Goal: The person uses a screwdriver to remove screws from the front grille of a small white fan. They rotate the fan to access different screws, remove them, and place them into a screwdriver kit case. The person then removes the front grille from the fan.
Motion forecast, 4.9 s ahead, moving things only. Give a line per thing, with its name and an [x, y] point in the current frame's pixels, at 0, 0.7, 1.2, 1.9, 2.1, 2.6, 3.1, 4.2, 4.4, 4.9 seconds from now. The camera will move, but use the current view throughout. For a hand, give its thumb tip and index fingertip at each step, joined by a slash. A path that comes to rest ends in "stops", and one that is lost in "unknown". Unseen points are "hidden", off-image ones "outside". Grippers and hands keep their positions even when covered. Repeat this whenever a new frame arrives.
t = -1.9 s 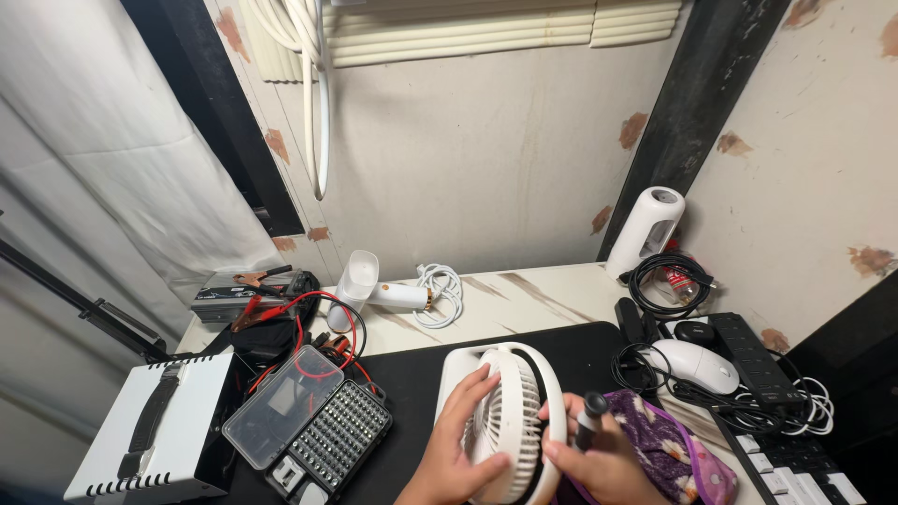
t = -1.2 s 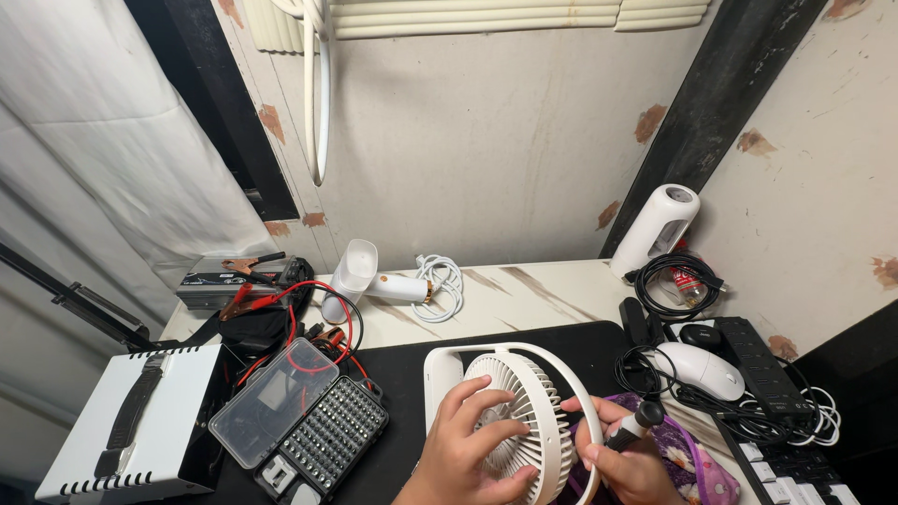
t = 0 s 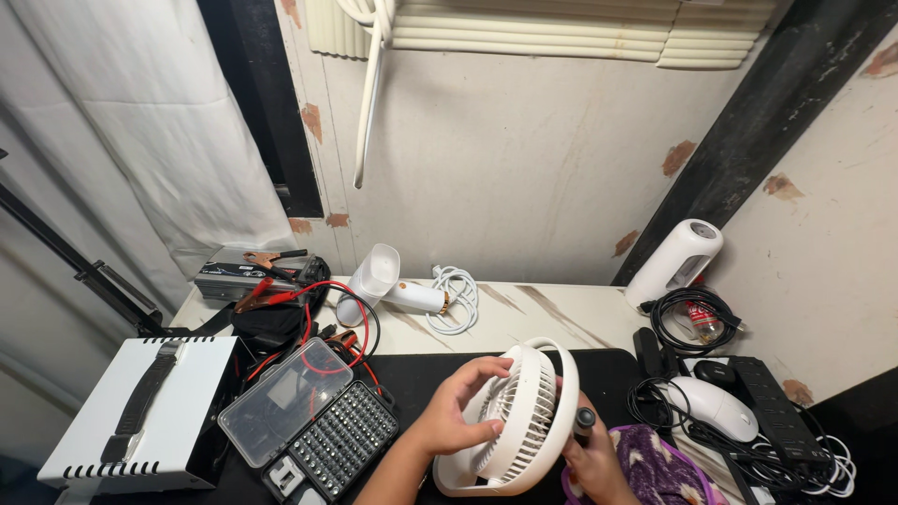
small white desk fan: [516, 418] [552, 435] [552, 436] [551, 439] [551, 439] [548, 438] [550, 437] [547, 449] [548, 448] [548, 439]
black and white precision screwdriver: [584, 425] [611, 435] [628, 440] [622, 442] [624, 442] [623, 436] [624, 437] hidden hidden [628, 438]
left hand: [499, 426]/[505, 376] [535, 438]/[538, 395] [550, 443]/[530, 404] [547, 455]/[530, 395] [550, 455]/[532, 397] [549, 453]/[535, 400] [551, 447]/[534, 400] [586, 426]/[599, 407] [580, 428]/[597, 391] [584, 429]/[596, 406]
right hand: [556, 433]/[555, 385] [615, 429]/[587, 416] [615, 430]/[586, 423] [612, 436]/[586, 431] [610, 435]/[579, 431] [612, 426]/[573, 425] [611, 428]/[579, 426] [608, 431]/[574, 431] [609, 432]/[577, 428] [605, 444]/[577, 419]

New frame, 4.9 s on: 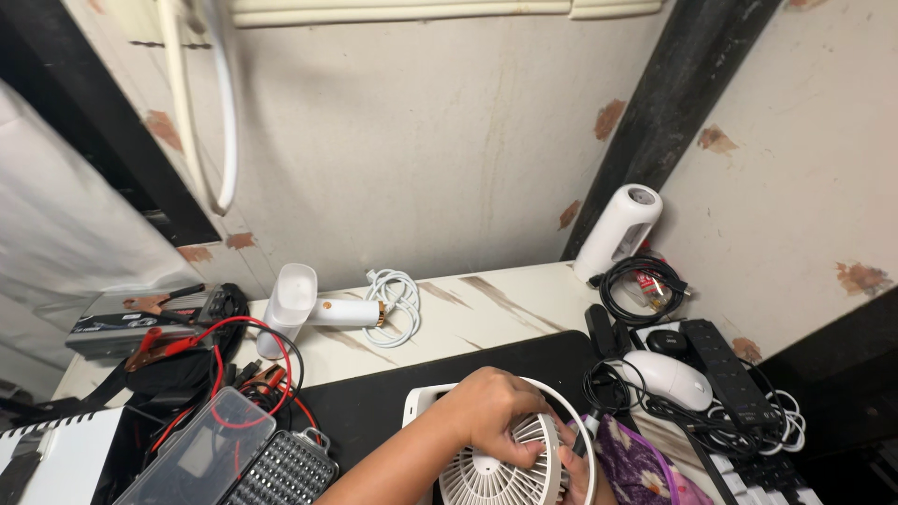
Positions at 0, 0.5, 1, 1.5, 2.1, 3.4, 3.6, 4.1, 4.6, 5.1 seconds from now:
small white desk fan: [502, 456] [506, 441] [499, 448] [484, 453] [499, 437] [470, 448] [465, 453] [468, 461] [473, 472] [477, 479]
black and white precision screwdriver: [588, 432] [594, 436] [590, 461] [576, 489] [577, 388] [619, 422] [570, 446] [561, 464] [566, 468] [570, 479]
small metal screwdriver bit: hidden hidden hidden hidden hidden hidden [507, 398] [498, 397] [501, 401] [486, 416]
left hand: [533, 451]/[545, 419] [531, 464]/[524, 447] [505, 499]/[511, 468] [488, 491]/[489, 465] [523, 457]/[479, 414] [449, 378]/[429, 365] [441, 383]/[424, 375] [444, 393]/[424, 381] [447, 404]/[431, 390] [446, 414]/[434, 410]
right hand: [564, 446]/[536, 416] [559, 451]/[549, 434] [541, 498]/[543, 444] [536, 493]/[519, 450] [565, 410]/[532, 387] [621, 423]/[579, 397] [530, 434]/[547, 423] [514, 435]/[534, 430] [519, 431]/[543, 430] [520, 450]/[543, 442]

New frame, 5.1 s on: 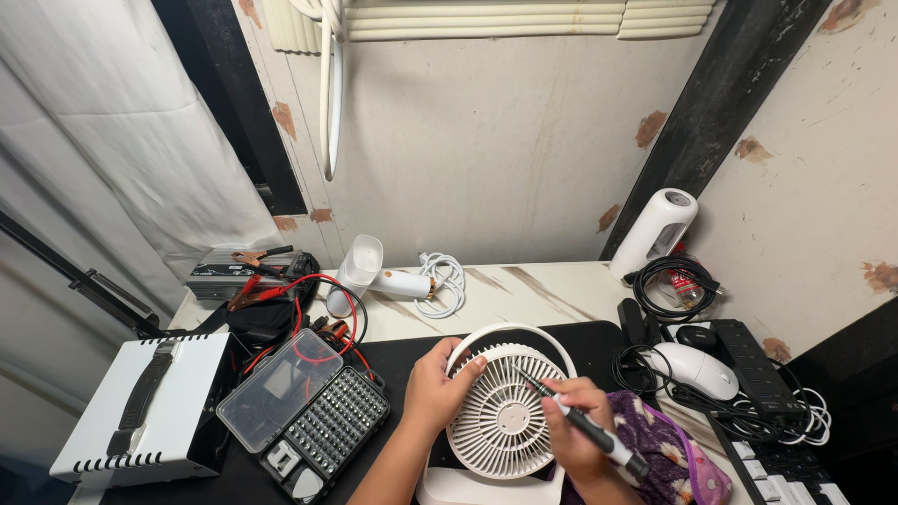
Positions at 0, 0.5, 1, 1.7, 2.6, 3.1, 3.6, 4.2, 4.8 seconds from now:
small white desk fan: [505, 417] [509, 422] [508, 423] [512, 422] [522, 363] [521, 374] [528, 379] [535, 375] [535, 375]
black and white precision screwdriver: [586, 426] [573, 431] [580, 426] [591, 424] [643, 429] [648, 410] [632, 416] [536, 432] [472, 446]
small metal screwdriver bit: [516, 369] [495, 374] [505, 372] [512, 370] [555, 368] [557, 367] [536, 388] [451, 445] [368, 413]
left hand: [483, 359]/[472, 359] [487, 368]/[478, 363] [464, 361]/[474, 361] [486, 377]/[480, 363] [494, 353]/[476, 322] [492, 353]/[492, 334] [496, 364]/[475, 320] [450, 455]/[443, 449] [322, 444]/[325, 437]
right hand: [544, 400]/[565, 394] [529, 415]/[552, 403] [539, 407]/[559, 399] [549, 402]/[568, 394] [606, 404]/[620, 397] [607, 389]/[620, 384] [592, 399]/[600, 394] [504, 428]/[510, 424] [437, 449]/[445, 444]

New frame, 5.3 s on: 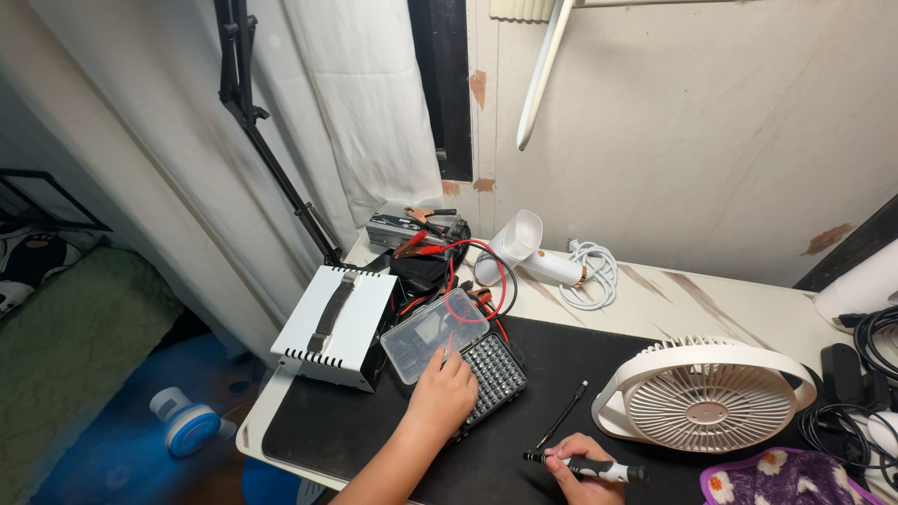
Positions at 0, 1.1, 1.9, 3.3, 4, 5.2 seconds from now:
black and white precision screwdriver: [589, 467] [582, 475] [586, 471] [644, 481] [739, 482] [708, 474]
small metal screwdriver bit: hidden hidden hidden [568, 431] [669, 385] [669, 376]
left hand: [465, 385]/[462, 383] [472, 379]/[469, 377] [477, 379]/[472, 376] [561, 421]/[557, 422] [643, 391]/[643, 337] [655, 388]/[652, 345]
right hand: [550, 458]/[561, 459] [542, 465]/[556, 463] [547, 460]/[560, 456] [608, 466]/[620, 455] [699, 444]/[722, 440] [667, 414]/[694, 419]

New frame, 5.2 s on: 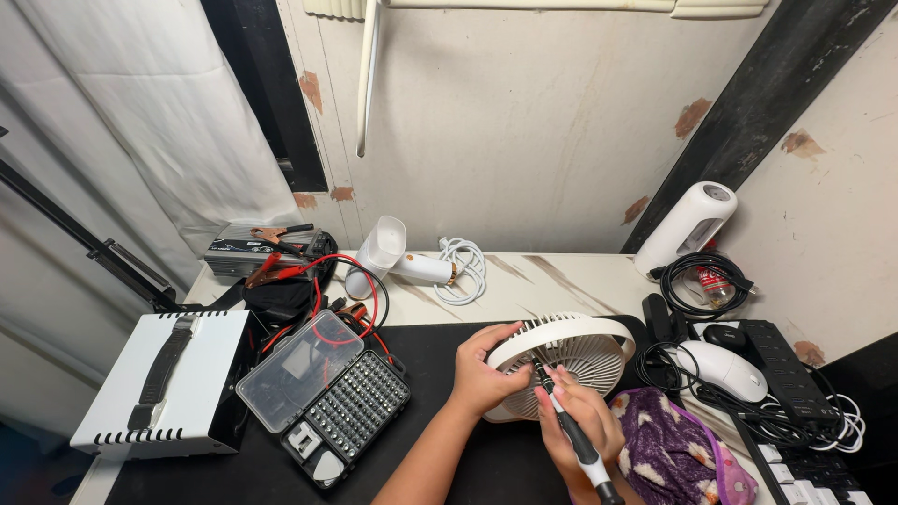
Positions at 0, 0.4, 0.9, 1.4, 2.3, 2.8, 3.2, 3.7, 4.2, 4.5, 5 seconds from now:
small white desk fan: [561, 365] [559, 366] [557, 367] [552, 379] [563, 386] [562, 388] [562, 386] [558, 386] [561, 385] [562, 385] [569, 392]
black and white precision screwdriver: [575, 436] [585, 418] [597, 388] [595, 363] [631, 457] [618, 457] [638, 457] [660, 454] [662, 457] [663, 464] [721, 485]
small metal screwdriver bit: [533, 355] hidden hidden hidden hidden [575, 380] [584, 377] [595, 372] [601, 372] [604, 374] [653, 402]
left hand: [528, 365]/[520, 325] [513, 354]/[517, 322] [514, 356]/[517, 328] [516, 358]/[519, 334] [525, 382]/[527, 342] [524, 383]/[527, 343] [524, 383]/[527, 343] [551, 382]/[538, 330] [578, 380]/[578, 333] [581, 383]/[579, 335] [584, 390]/[581, 339]
right hand: [537, 390]/[558, 389] [540, 382]/[559, 375] [544, 369]/[560, 359] [542, 358]/[555, 349] [584, 408]/[603, 406] [585, 410]/[606, 413] [604, 402]/[624, 406] [607, 402]/[633, 401] [610, 402]/[639, 404] [617, 407]/[644, 411] [689, 435]/[693, 429]

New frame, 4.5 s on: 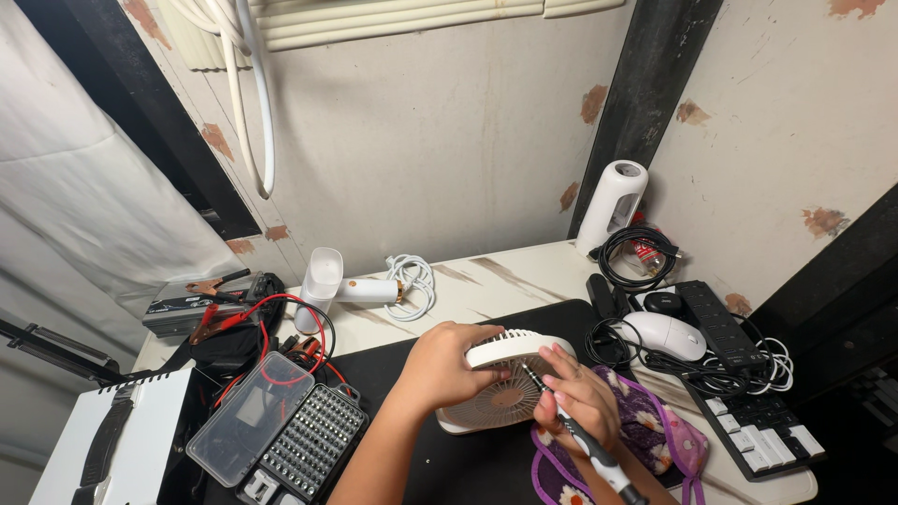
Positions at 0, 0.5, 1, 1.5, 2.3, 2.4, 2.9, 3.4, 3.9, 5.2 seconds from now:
black and white precision screwdriver: [584, 442] [650, 449] [659, 383] [627, 419] [596, 448] [597, 449] [608, 457] [620, 468] [615, 470] [608, 364]
small metal screwdriver bit: [523, 366] [583, 382] [567, 359] [555, 360] [558, 367] [559, 367] [569, 374] [572, 392] hidden [522, 370]
left hand: [506, 378]/[500, 332] [507, 385]/[502, 336] [505, 367]/[492, 331] [491, 356]/[494, 326] [494, 358]/[493, 327] [492, 358]/[492, 327] [498, 358]/[493, 329] [501, 359]/[494, 331] [500, 362]/[493, 330] [476, 439]/[470, 409]
right hand: [540, 395]/[562, 394] [617, 407]/[622, 401] [627, 376]/[621, 357] [573, 385]/[596, 379] [564, 391]/[590, 402] [567, 389]/[593, 403] [578, 397]/[600, 411] [587, 412]/[608, 426] [583, 415]/[598, 429] [537, 362]/[547, 362]

